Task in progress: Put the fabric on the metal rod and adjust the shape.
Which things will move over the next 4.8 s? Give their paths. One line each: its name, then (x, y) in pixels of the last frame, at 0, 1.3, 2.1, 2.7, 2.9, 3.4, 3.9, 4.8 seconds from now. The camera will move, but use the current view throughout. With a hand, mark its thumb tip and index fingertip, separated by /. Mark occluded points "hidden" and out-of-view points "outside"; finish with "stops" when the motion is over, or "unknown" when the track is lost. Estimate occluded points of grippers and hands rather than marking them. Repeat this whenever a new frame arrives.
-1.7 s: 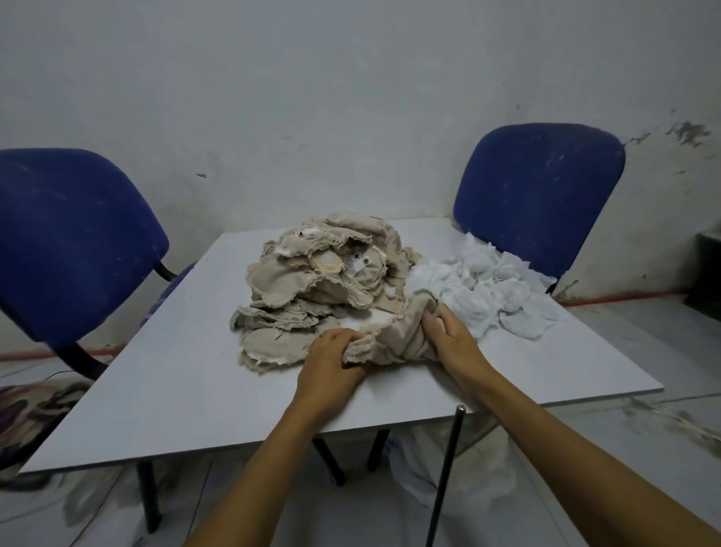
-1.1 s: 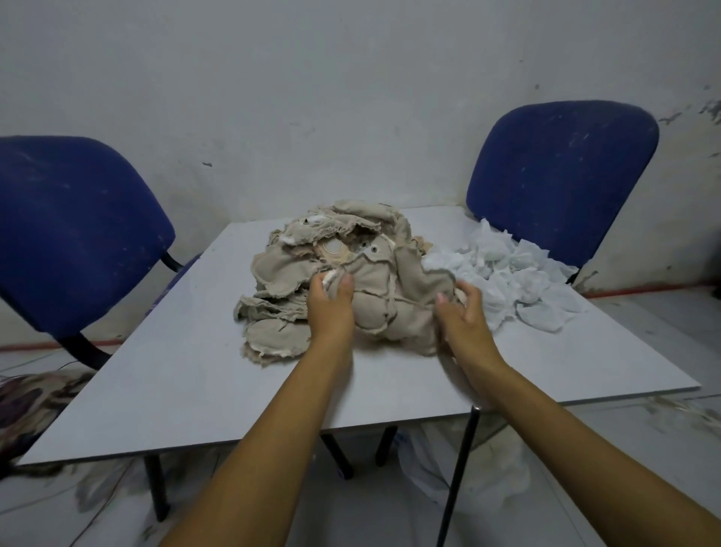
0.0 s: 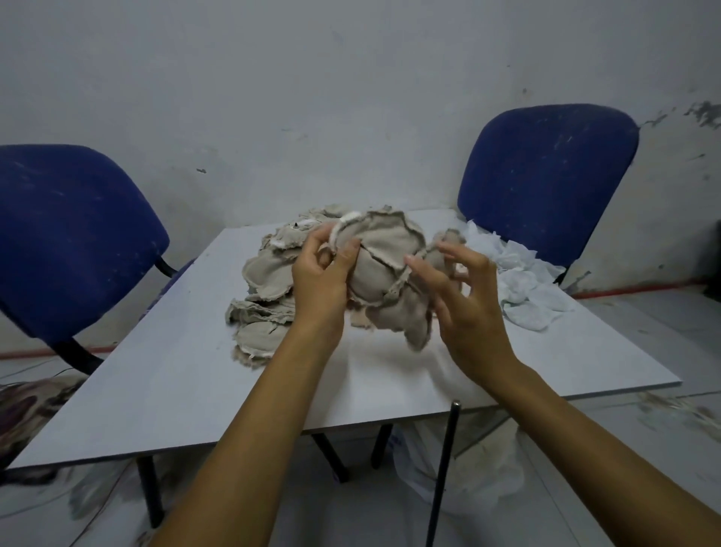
beige plush toy shell with pink tip: (389, 271) (413, 399) (458, 386) (455, 427) (454, 440) (467, 384) (465, 373) (451, 439)
left hand: (357, 241)/(349, 231) (428, 374)/(413, 392) (447, 395)/(433, 382) (437, 456)/(432, 445) (434, 465)/(426, 459) (443, 392)/(435, 383) (436, 379)/(430, 381) (425, 468)/(422, 458)
right hand: (419, 297)/(414, 253) (423, 379)/(418, 369) (446, 373)/(473, 361) (452, 442)/(462, 419) (455, 452)/(460, 432) (468, 382)/(487, 388) (469, 396)/(476, 384) (449, 485)/(451, 457)

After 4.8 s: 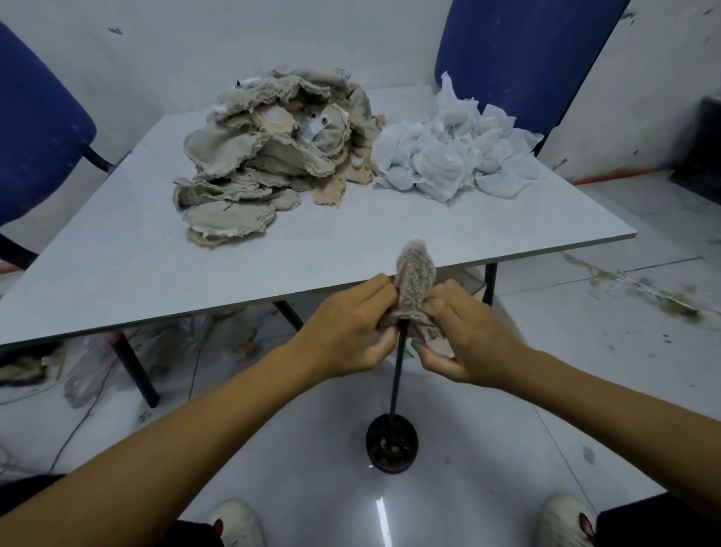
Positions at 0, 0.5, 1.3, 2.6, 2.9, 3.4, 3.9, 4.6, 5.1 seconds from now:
beige plush toy shell with pink tip: (413, 291) (440, 184) (415, 191) (422, 194) (414, 209) (422, 211) (395, 227) (392, 232) (403, 220)
left hand: (389, 321)/(387, 313) (430, 222)/(414, 215) (395, 224)/(385, 214) (410, 196)/(396, 203) (406, 192)/(394, 202) (436, 238)/(418, 226) (382, 223)/(379, 224) (387, 224)/(379, 230) (407, 233)/(391, 240)
right hand: (411, 333)/(414, 310) (441, 201)/(460, 203) (425, 213)/(432, 211) (436, 214)/(427, 200) (418, 229)/(413, 215) (425, 198)/(434, 215) (399, 234)/(407, 233) (402, 248)/(403, 232) (406, 223)/(412, 227)

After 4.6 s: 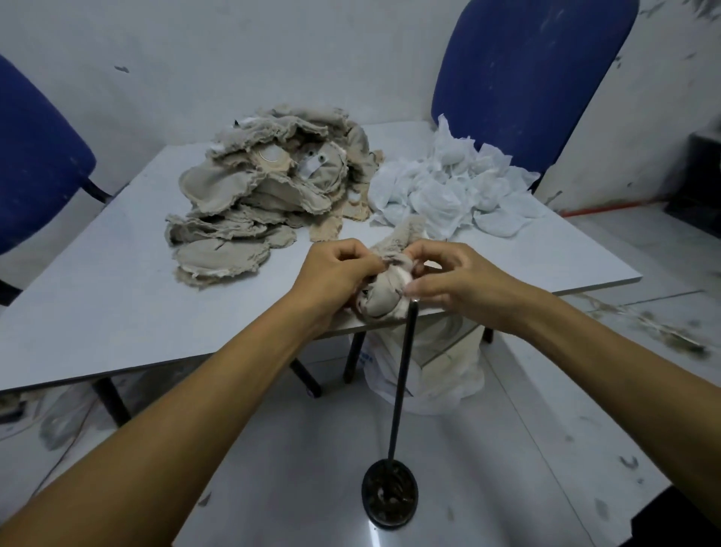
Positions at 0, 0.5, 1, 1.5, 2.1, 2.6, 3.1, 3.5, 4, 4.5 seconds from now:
beige plush toy shell with pink tip: (389, 276) (400, 264) (394, 262) (399, 259) (400, 260) (362, 253) (368, 260) (372, 268) (368, 265) (369, 258)
left hand: (384, 267)/(376, 275) (405, 278)/(388, 284) (391, 266)/(379, 271) (399, 278)/(384, 282) (400, 279)/(398, 276) (373, 257)/(367, 249) (374, 281)/(377, 256) (376, 291)/(376, 261) (361, 287)/(370, 243) (358, 275)/(363, 259)
right hand: (400, 294)/(400, 277) (404, 267)/(410, 271) (387, 271)/(409, 277) (398, 267)/(405, 276) (406, 269)/(415, 273) (386, 261)/(388, 247) (379, 252)/(387, 251) (387, 269)/(390, 274) (377, 283)/(381, 285) (393, 266)/(391, 278)

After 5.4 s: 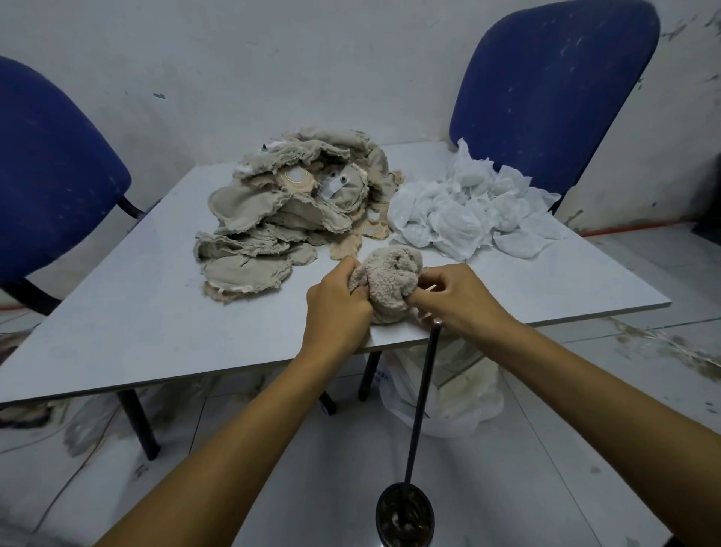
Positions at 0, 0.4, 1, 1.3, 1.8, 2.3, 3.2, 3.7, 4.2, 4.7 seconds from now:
beige plush toy shell with pink tip: (389, 282) (404, 270) (394, 281) (394, 281) (389, 247) (408, 291) (403, 279) (421, 278) (422, 342) (422, 336)
left hand: (356, 288)/(362, 284) (369, 277)/(382, 274) (397, 293)/(396, 283) (392, 290)/(400, 283) (324, 278)/(334, 254) (367, 271)/(360, 274) (403, 275)/(397, 241) (416, 313)/(408, 276) (356, 302)/(390, 294) (386, 342)/(394, 319)
right hand: (404, 295)/(402, 301) (427, 257)/(420, 267) (410, 273)/(400, 263) (418, 275)/(419, 275) (456, 232)/(451, 241) (421, 249)/(443, 216) (427, 250)/(425, 238) (441, 295)/(449, 270) (452, 358)/(466, 328) (453, 340)/(457, 311)

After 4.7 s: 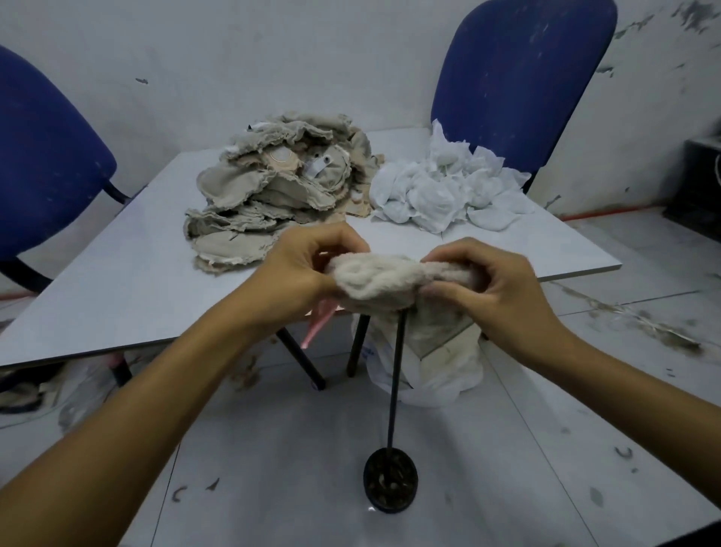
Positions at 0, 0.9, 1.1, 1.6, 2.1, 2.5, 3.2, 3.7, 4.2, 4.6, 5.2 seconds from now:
beige plush toy shell with pink tip: (394, 288) (409, 285) (412, 310) (400, 323) (408, 315) (412, 283) (391, 313) (392, 334) (393, 326) (389, 275) (401, 267)
left hand: (363, 296)/(369, 272) (391, 307)/(374, 293) (399, 342)/(398, 316) (403, 335)/(391, 324) (411, 350)/(419, 306) (389, 292)/(380, 270) (392, 317)/(378, 294) (388, 359)/(400, 329) (398, 311)/(400, 288) (340, 254)/(349, 208) (393, 244)/(387, 246)
right hand: (421, 289)/(424, 265) (417, 289)/(435, 246) (403, 327)/(417, 300) (398, 339)/(405, 345) (395, 328)/(399, 282) (423, 279)/(436, 233) (399, 304)/(407, 269) (408, 333)/(406, 318) (410, 345)/(403, 287) (403, 236)/(401, 203) (434, 211)/(448, 188)

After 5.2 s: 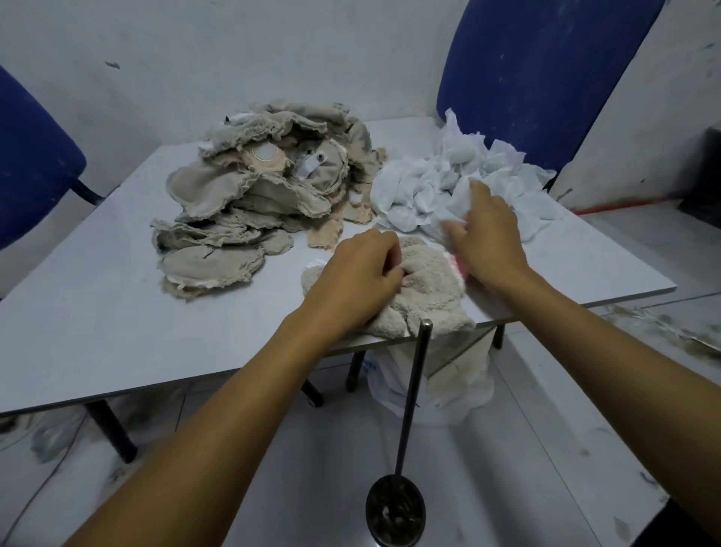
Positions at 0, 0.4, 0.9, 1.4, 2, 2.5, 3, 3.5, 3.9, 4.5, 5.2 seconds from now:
beige plush toy shell with pink tip: (411, 291) (408, 293) (400, 298) (391, 295) (367, 290) (370, 319) (362, 309) (368, 311) (369, 311) (369, 313) (367, 319)
small white fabric piece: (453, 210) (457, 215) (465, 226) (461, 238) (441, 256) (399, 255) (392, 282) (394, 283) (403, 278) (380, 278) (374, 288)
left hand: (401, 263)/(394, 266) (390, 264)/(387, 260) (378, 268)/(381, 261) (375, 261)/(379, 263) (340, 267)/(340, 280) (374, 265)/(384, 255) (366, 265)/(361, 254) (371, 265)/(367, 257) (369, 265)/(365, 257) (367, 263)/(361, 255) (359, 268)/(360, 257)
right hand: (448, 219)/(464, 191) (456, 202)/(455, 203) (434, 248)/(470, 206) (436, 237)/(448, 227) (435, 261)/(432, 247) (392, 269)/(397, 234) (376, 278)/(380, 273) (384, 280)/(377, 286) (381, 273)/(374, 268) (379, 279)/(381, 261) (388, 295)/(369, 265)

